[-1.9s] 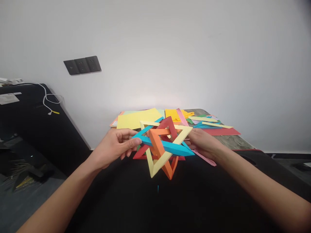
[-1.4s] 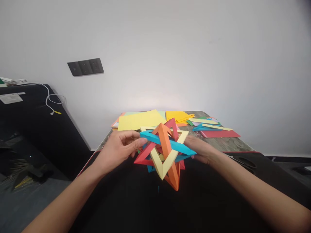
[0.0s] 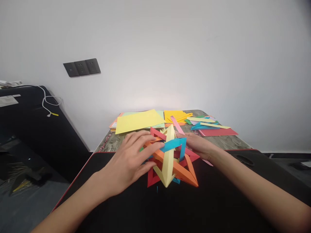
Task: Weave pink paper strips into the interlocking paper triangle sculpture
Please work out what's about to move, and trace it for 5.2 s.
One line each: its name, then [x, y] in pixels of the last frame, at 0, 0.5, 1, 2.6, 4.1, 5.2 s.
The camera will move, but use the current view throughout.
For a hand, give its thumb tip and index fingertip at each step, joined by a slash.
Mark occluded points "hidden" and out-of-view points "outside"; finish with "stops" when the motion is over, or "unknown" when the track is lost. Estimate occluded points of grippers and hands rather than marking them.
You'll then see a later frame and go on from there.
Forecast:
multicolored interlocking paper triangle sculpture: [170, 157] [168, 162] [162, 156] [139, 147] [149, 129] [163, 142]
folded pink paper strip: [180, 129] [179, 128] [181, 127] [186, 133] [193, 118] [187, 126]
left hand: [152, 160]/[166, 147] [152, 167]/[175, 160] [139, 150]/[159, 145] [128, 135]/[134, 134] [144, 137]/[140, 128] [140, 147]/[157, 140]
right hand: [172, 132]/[177, 143] [170, 131]/[177, 145] [172, 129]/[181, 144] [166, 151]/[163, 148] [177, 120]/[175, 130] [175, 128]/[179, 138]

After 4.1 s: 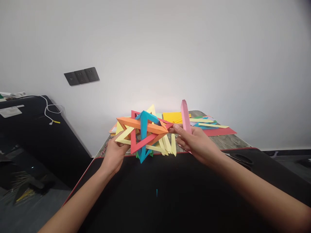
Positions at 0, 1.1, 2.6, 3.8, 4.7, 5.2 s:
multicolored interlocking paper triangle sculpture: [145, 133] [159, 145] [146, 144] [161, 153] [146, 147] [146, 138]
folded pink paper strip: [186, 121] [182, 128] [193, 117] [179, 123] [183, 118] [183, 120]
left hand: [140, 141]/[136, 132] [137, 151]/[151, 144] unknown
right hand: [171, 123]/[171, 132] [170, 130]/[175, 140] [171, 129]/[170, 129] [169, 133]/[177, 140] [173, 128]/[176, 137] [168, 132]/[169, 130]

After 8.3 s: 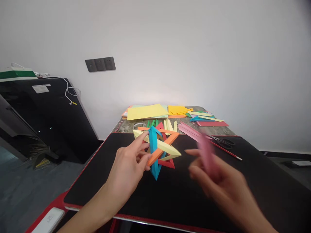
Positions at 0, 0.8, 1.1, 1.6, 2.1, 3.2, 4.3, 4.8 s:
multicolored interlocking paper triangle sculpture: [158, 148] [148, 145] [146, 140] [150, 145] [148, 143] [153, 145] [139, 136] [146, 147]
folded pink paper strip: hidden [171, 122] [163, 113] [159, 117] [169, 129] [169, 132] [174, 130] [170, 117]
left hand: [151, 154]/[151, 133] [132, 154]/[134, 141] [137, 163]/[139, 131] [149, 173]/[144, 130] [135, 161]/[142, 129] [145, 133]/[150, 127] [130, 117]/[132, 123] [144, 123]/[150, 122]

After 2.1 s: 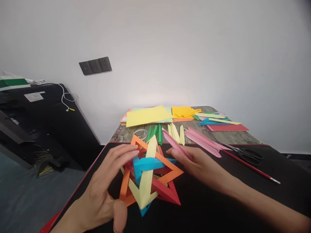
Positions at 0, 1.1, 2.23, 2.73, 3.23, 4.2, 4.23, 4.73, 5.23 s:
multicolored interlocking paper triangle sculpture: [150, 173] [156, 177] [139, 153] [147, 177] [156, 171] [170, 169] [169, 168] [176, 170] [183, 169]
folded pink paper strip: [177, 146] [178, 150] [185, 146] [179, 132] [197, 146] [196, 170] [195, 170] [199, 160] [202, 152]
left hand: [126, 228]/[139, 156] [144, 161]/[152, 149] [127, 129]/[130, 136] [143, 140]/[151, 137] [150, 133]/[158, 134] [156, 162]/[168, 134] [154, 170]/[168, 135] [169, 179]/[183, 129] [172, 173]/[184, 129]
right hand: [169, 151]/[172, 161] [175, 156]/[180, 169] [176, 150]/[181, 161] [188, 144]/[192, 153] [203, 151]/[203, 152] [212, 171]/[201, 166] [214, 173]/[201, 167] unknown

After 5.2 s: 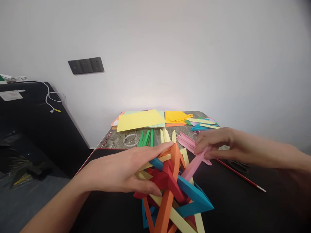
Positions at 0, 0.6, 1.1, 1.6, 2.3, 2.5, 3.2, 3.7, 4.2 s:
multicolored interlocking paper triangle sculpture: [173, 190] [178, 185] [180, 181] [178, 179] [178, 178] [178, 178] [176, 178] [174, 177] [168, 174]
folded pink paper strip: [193, 166] [201, 163] [202, 164] [198, 163] [192, 161] [191, 161] [193, 162] [192, 161] [189, 157]
left hand: [161, 194]/[175, 141] [163, 176]/[170, 166] [166, 178]/[171, 179] [166, 174]/[166, 175] [164, 169]/[165, 172] [163, 168]/[166, 173] [159, 165]/[165, 165] [153, 163]/[157, 168] [141, 160]/[149, 166]
right hand: [203, 157]/[201, 161] [206, 163]/[207, 165] [207, 166]/[216, 172] unknown

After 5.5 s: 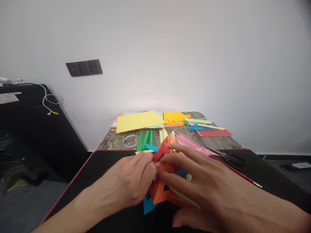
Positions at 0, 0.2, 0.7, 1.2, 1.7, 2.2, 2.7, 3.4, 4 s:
multicolored interlocking paper triangle sculpture: [164, 175] [165, 175] [165, 174] [164, 175] [163, 175] [164, 175] [163, 175] [167, 163] [158, 169]
folded pink paper strip: [158, 164] [157, 165] [154, 167] [154, 168] [151, 168] [154, 169] [152, 172] [150, 150] [138, 163]
left hand: [153, 170]/[152, 176] [151, 169]/[152, 175] [141, 173]/[148, 176] [142, 173]/[148, 175] [136, 171]/[141, 175] [144, 179]/[158, 170] [137, 185]/[150, 175] [137, 156]/[144, 149] [133, 166]/[135, 167]
right hand: [168, 224]/[157, 180] [170, 219]/[158, 179] [169, 216]/[156, 176] [170, 218]/[157, 178] [169, 221]/[159, 181] [167, 227]/[157, 183] [167, 226]/[155, 179] [187, 139]/[179, 139] [168, 142]/[165, 145]

